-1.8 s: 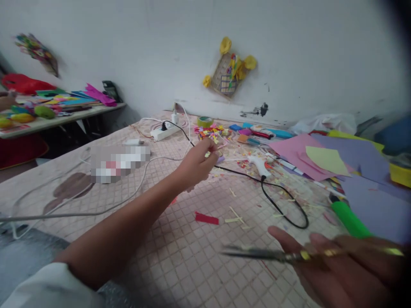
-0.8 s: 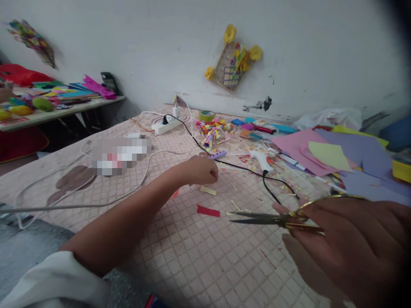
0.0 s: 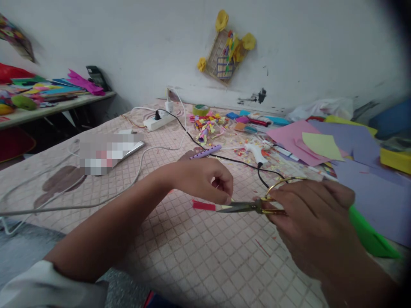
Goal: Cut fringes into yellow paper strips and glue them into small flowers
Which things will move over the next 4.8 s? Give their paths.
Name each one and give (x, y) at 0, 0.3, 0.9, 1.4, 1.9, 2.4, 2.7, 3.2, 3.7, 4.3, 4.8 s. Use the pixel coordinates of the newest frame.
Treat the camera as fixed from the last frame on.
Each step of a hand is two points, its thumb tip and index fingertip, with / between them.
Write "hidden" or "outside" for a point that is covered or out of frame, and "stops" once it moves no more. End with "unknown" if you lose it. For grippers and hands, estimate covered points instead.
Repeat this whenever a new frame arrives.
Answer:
gold-handled scissors: (259, 206) (256, 206) (259, 206) (265, 202) (264, 202) (266, 203) (266, 203) (265, 199) (267, 196) (264, 195) (266, 191)
left hand: (227, 200)/(224, 203) (223, 199)/(223, 204) (228, 179)/(215, 186) (223, 175)/(223, 177) (230, 167)/(216, 175) (226, 162)/(214, 170) (221, 168)/(226, 161) (239, 187)/(236, 190) (236, 169)/(232, 174) (231, 173)/(232, 172) (236, 180)/(236, 185)
right hand: (265, 204)/(268, 204) (265, 204)/(266, 207) (267, 203)/(271, 205) (273, 199)/(279, 204) (275, 196)/(281, 203) (274, 197)/(282, 203) (275, 196)/(280, 201) (276, 195)/(279, 201) (277, 194)/(281, 198) (277, 195)/(279, 197) (280, 193)/(282, 193)

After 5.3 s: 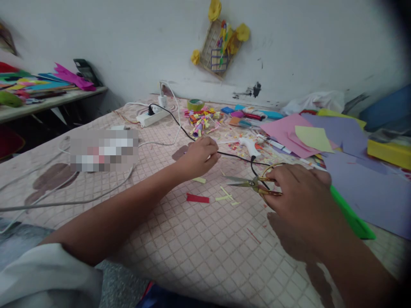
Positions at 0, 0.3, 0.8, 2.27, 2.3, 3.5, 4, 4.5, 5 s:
gold-handled scissors: (254, 184) (254, 185) (253, 185) (251, 186) (251, 186) (256, 179) (275, 177) (278, 176) (286, 180)
yellow fringed paper strip: (199, 180) (199, 180) (199, 180) (194, 185) (194, 185) hidden (244, 184) (246, 193) (249, 195)
left hand: (217, 155)/(216, 160) (210, 152)/(206, 154) (207, 154)/(208, 151) (196, 180)/(199, 182) (196, 180)/(199, 182) (194, 183)/(193, 189) (238, 189)/(234, 192) (238, 189)/(235, 191) (225, 163)/(213, 172)
right hand: (271, 188)/(269, 186) (271, 187)/(268, 186) (270, 187)/(267, 186) (266, 188)/(265, 185) (266, 188)/(264, 185) (255, 187)/(262, 185) (244, 187)/(257, 182) (245, 190)/(257, 183) (252, 189)/(263, 183)

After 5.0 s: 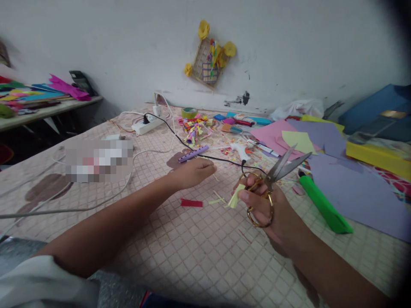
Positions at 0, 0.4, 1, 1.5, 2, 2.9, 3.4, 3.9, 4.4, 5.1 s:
gold-handled scissors: (268, 181) (268, 181) (265, 180) (263, 184) (263, 182) (261, 183) (258, 191) (273, 178) (268, 182) (262, 187)
yellow fringed paper strip: (236, 197) (235, 197) (235, 193) (231, 199) (228, 196) (234, 187) (234, 190) (225, 179) (232, 189) (230, 203)
left hand: (217, 168)/(206, 177) (231, 181)/(233, 179) (240, 189)/(235, 190) (239, 192)/(227, 193) (234, 188)/(225, 190) (235, 191)/(223, 199) (234, 192)/(224, 202) (226, 177)/(211, 187) (233, 190)/(221, 199) (235, 192)/(228, 202)
right hand: (239, 192)/(249, 186) (238, 197)/(247, 186) (239, 191)/(245, 183) (236, 194)/(246, 187) (236, 193)/(246, 186) (236, 191)/(246, 186) (237, 192)/(247, 189) (244, 183)/(257, 181) (238, 192)/(249, 187) (236, 195)/(246, 190)

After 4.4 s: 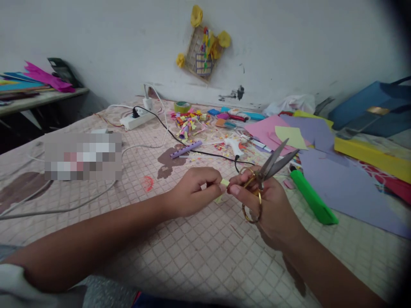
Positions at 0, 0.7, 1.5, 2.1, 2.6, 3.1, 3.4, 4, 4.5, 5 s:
gold-handled scissors: (260, 177) (254, 183) (265, 183) (270, 181) (273, 181) (274, 179) (276, 175) (257, 178) (257, 177) (246, 170)
yellow fringed paper strip: (224, 185) (222, 200) (225, 208) (227, 207) (228, 207) (228, 206) (223, 198) (225, 190) (226, 191) (226, 183)
left hand: (225, 186)/(212, 196) (227, 188)/(220, 199) (233, 194)/(222, 204) (236, 194)/(224, 203) (239, 195)/(224, 204) (238, 195)/(225, 206) (233, 184)/(224, 197) (229, 182)/(226, 194) (232, 184)/(223, 194) (233, 194)/(219, 186)
right hand: (230, 188)/(242, 182) (228, 191)/(238, 186) (233, 197)/(242, 188) (236, 196)/(248, 187) (237, 198)/(249, 188) (237, 197)/(250, 189) (237, 192)/(250, 187) (227, 194)/(236, 184) (228, 186)/(240, 181) (227, 175)/(237, 175)

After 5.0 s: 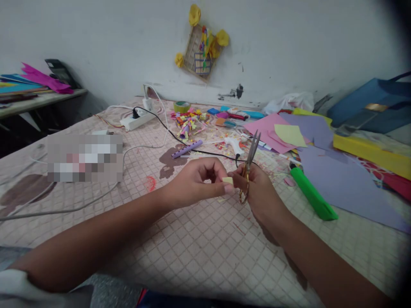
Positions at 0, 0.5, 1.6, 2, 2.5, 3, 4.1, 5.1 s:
gold-handled scissors: (247, 169) (246, 168) (254, 167) (255, 170) (254, 170) (250, 174) (250, 176) (256, 175)
left hand: (235, 192)/(221, 185) (223, 181)/(223, 181) (228, 182)/(224, 183) (230, 180)/(230, 175) (232, 181)/(231, 177) (229, 178)/(230, 176) (228, 178)/(231, 178) (224, 175)/(221, 180)
right hand: (228, 173)/(238, 174) (225, 172)/(236, 171) (231, 176)/(228, 170) (230, 181)/(229, 175) (228, 180)/(229, 174) (224, 182)/(229, 176) (224, 182)/(229, 178) (229, 182)/(236, 175)

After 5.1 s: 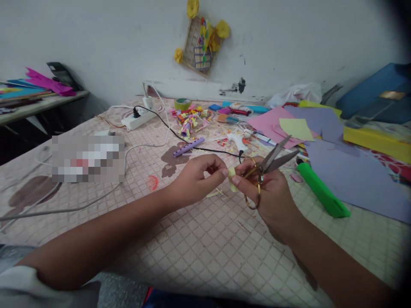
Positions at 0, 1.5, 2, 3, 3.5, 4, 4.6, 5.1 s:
gold-handled scissors: (261, 171) (257, 178) (265, 182) (260, 196) (247, 198) (264, 195) (255, 193) (257, 196)
yellow fringed paper strip: (232, 177) (231, 179) (234, 183) (233, 187) (230, 195) (232, 195) (230, 199) (232, 199)
left hand: (227, 172)/(224, 177) (226, 178)/(225, 184) (222, 171)/(219, 178) (229, 189)/(230, 192) (220, 180)/(217, 188) (211, 154)/(204, 161) (226, 192)/(228, 197) (207, 166)/(206, 173)
right hand: (232, 180)/(239, 172) (233, 182)/(244, 177) (238, 183)/(251, 179) (234, 197)/(243, 191) (240, 207)/(240, 197) (238, 202)/(246, 193) (233, 199)/(242, 196) (236, 202)/(244, 197)

